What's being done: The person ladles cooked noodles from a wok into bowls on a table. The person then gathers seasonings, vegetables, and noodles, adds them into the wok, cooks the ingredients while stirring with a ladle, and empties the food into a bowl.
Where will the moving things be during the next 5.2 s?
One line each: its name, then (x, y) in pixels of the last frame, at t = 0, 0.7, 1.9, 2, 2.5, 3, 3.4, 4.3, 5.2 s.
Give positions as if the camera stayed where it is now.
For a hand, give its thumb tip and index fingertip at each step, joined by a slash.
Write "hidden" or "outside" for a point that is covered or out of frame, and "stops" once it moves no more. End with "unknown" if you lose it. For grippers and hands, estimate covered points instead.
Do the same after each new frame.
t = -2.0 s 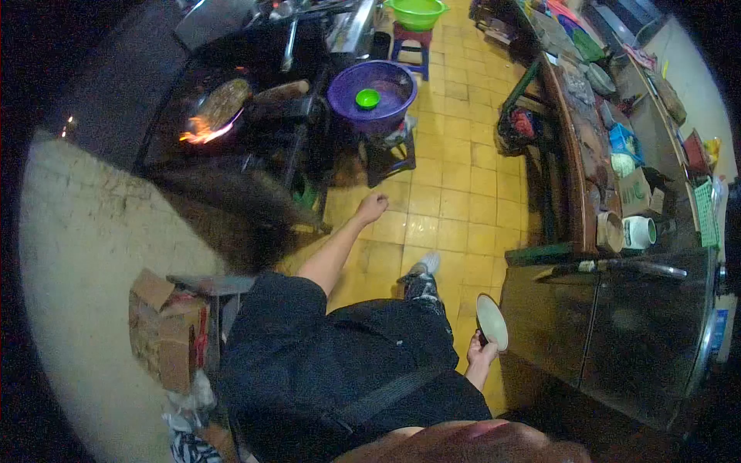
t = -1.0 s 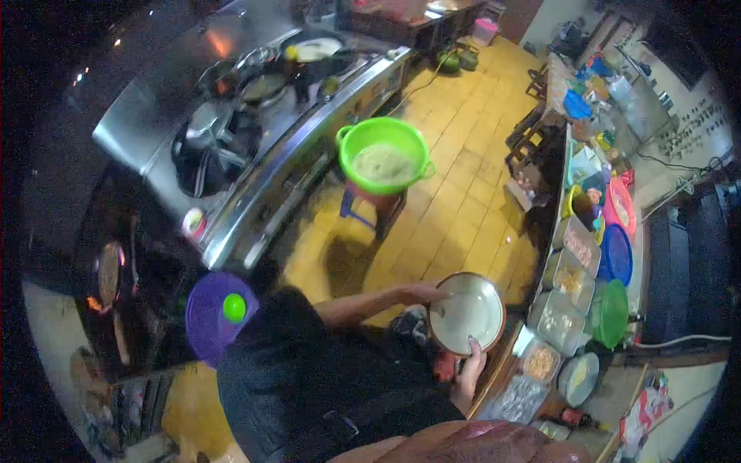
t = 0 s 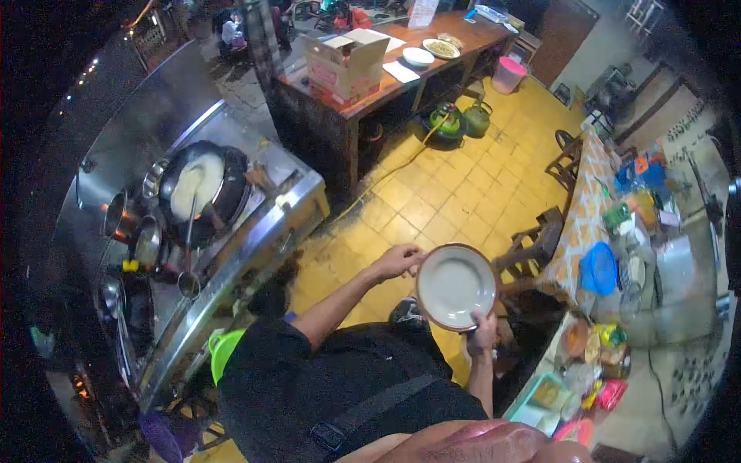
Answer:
brown-rimmed plate: (457, 287) (469, 73) (427, 58) (426, 59) (417, 61) stops
long metal ladle: (191, 214) (191, 214) (191, 214) (191, 214) (191, 214) (191, 214) (189, 231) (223, 203) (219, 182)
left hand: (424, 254)/(423, 259) (427, 57)/(422, 62) (419, 53)/(409, 55) (421, 51)/(410, 52) (431, 115)/(427, 122) (327, 199)/(322, 209) (256, 245)/(257, 247) (218, 289)/(222, 288) (213, 287)/(218, 287)
right hand: (475, 311)/(480, 296) (484, 82)/(483, 82) (436, 54)/(433, 54) (437, 54)/(434, 57) (432, 72)/(428, 75) (268, 181)/(263, 188) (176, 260)/(183, 268) (215, 207)/(217, 209) (231, 197)/(224, 185)

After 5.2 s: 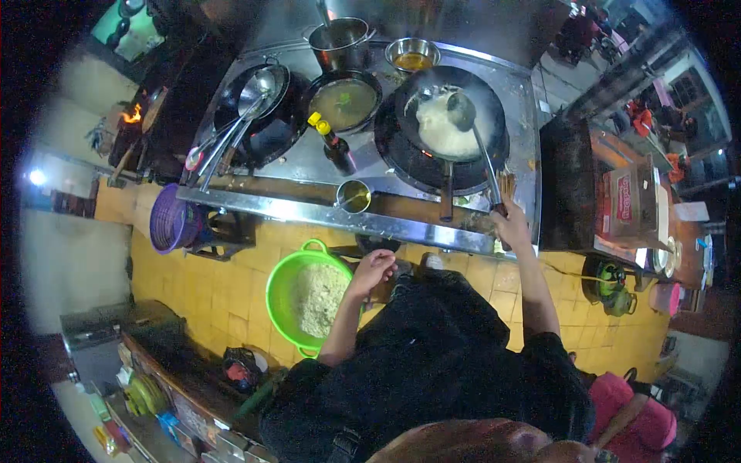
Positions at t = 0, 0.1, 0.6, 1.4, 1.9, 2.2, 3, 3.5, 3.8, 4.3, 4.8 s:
long metal ladle: (482, 153) (481, 154) (498, 168) (563, 273) (578, 371) (567, 430) outside outside outside outside outside
left hand: (393, 257)/(394, 255) (398, 254)/(399, 251) (461, 250)/(461, 249) (551, 326)/(543, 323) (567, 402)/(563, 398) (567, 448)/(566, 445) outside outside outside outside outside
right hand: (494, 212)/(500, 191) (490, 218)/(498, 196) (501, 228)/(506, 213) (548, 340)/(554, 328) (496, 456)/(495, 455) outside outside outside outside outside outside

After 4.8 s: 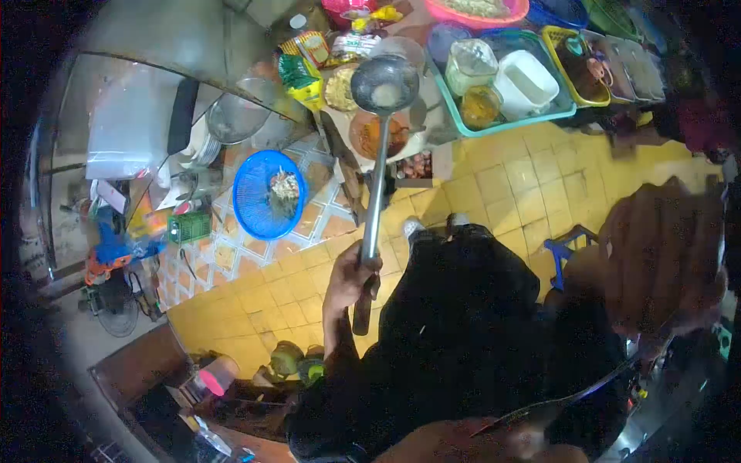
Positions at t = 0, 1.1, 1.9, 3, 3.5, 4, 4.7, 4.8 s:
long metal ladle: (379, 179) (425, 164) (653, 354) hidden hidden hidden hidden hidden
left hand: (380, 260)/(376, 261) (399, 273)/(394, 267) (646, 345)/(641, 339) (653, 133)/(647, 132) (683, 116)/(683, 118) (678, 94)/(676, 94) (660, 51)/(657, 50) (657, 44)/(652, 41)
right hand: (720, 306)/(702, 288) (452, 207)/(452, 192) (641, 341)/(639, 332) (671, 268)/(671, 270) (636, 28)/(636, 21) (630, 21)/(628, 18) (629, 19)/(626, 15) (638, 18)/(634, 13)

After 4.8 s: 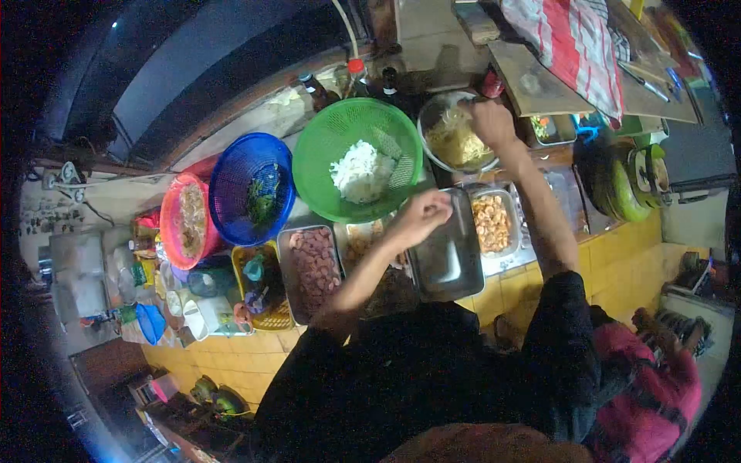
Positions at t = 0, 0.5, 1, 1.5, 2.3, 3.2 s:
large handful of yellow noodles: (456, 132) (492, 124) (475, 123) (499, 126) (455, 128) (496, 129)
left hand: (452, 211)/(449, 198) (464, 129)/(458, 122) (472, 144)/(454, 123) (452, 136)/(455, 122) (446, 150)/(433, 124) (466, 146)/(462, 136)
right hand: (473, 121)/(468, 110) (501, 119)/(509, 114) (496, 116)/(499, 106) (563, 111)/(557, 112) (452, 146)/(456, 135) (519, 105)/(508, 97)

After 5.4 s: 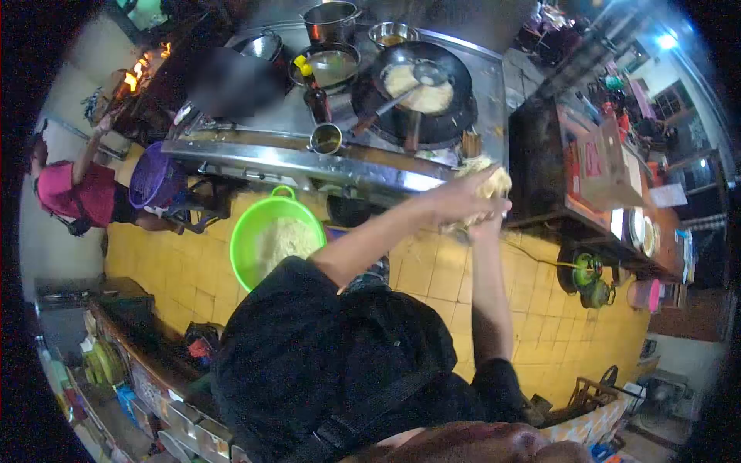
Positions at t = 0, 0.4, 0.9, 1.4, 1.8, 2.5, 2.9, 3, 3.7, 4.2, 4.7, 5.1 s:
long metal ladle: (391, 102) (396, 68) (389, 64) (403, 54) (436, 90) (420, 88) (449, 91) (449, 95) hidden hidden hidden hidden
large handful of yellow noodles: (486, 185) (441, 74) (407, 64) (407, 64) hidden hidden hidden hidden hidden hidden hidden hidden
small handful of yellow noodles: hidden hidden hidden hidden hidden hidden hidden hidden hidden (181, 441) (181, 441) (171, 455)
left hand: (505, 205)/(493, 169) (389, 87)/(373, 77) (399, 104)/(402, 116) (399, 146)/(403, 152) (337, 211)/(339, 213) (324, 175)/(323, 178) (320, 236)/(321, 239) (320, 262)/(324, 264) (280, 416)/(281, 411) outside/(247, 460) outside/(211, 460) outside/(205, 461)
right hand: (493, 192)/(487, 181) (459, 70)/(451, 67) (413, 92)/(420, 99) (444, 91)/(424, 85) (464, 136)/(461, 135) (446, 130)/(446, 132) (456, 127)/(458, 131) (452, 128)/(454, 134) (221, 257)/(212, 241) (180, 433)/(176, 434) (192, 440)/(190, 437) (167, 458)/(166, 459)

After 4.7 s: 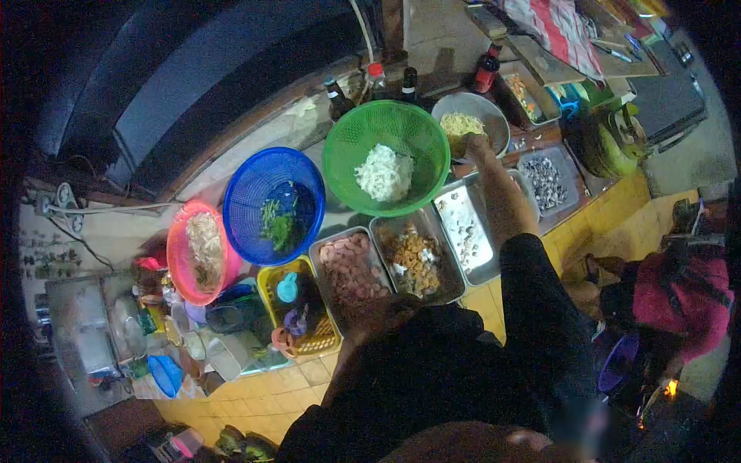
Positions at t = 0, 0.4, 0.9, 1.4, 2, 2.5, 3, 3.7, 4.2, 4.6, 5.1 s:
small handful of yellow noodles: (462, 127) (475, 115) (458, 133) (493, 87) (509, 311) (466, 460) outside outside hidden hidden hidden
left hand: (414, 313)/(414, 303) (417, 287)/(420, 275) (456, 230)/(459, 221) (456, 183)/(465, 185) (502, 291)/(525, 315) (482, 459)/outside outside outside outside outside outside
right hand: (451, 140)/(455, 137) (480, 108)/(480, 99) (461, 130)/(463, 128) (501, 85)/(498, 77) (511, 352)/(520, 329) outside outside outside outside outside outside

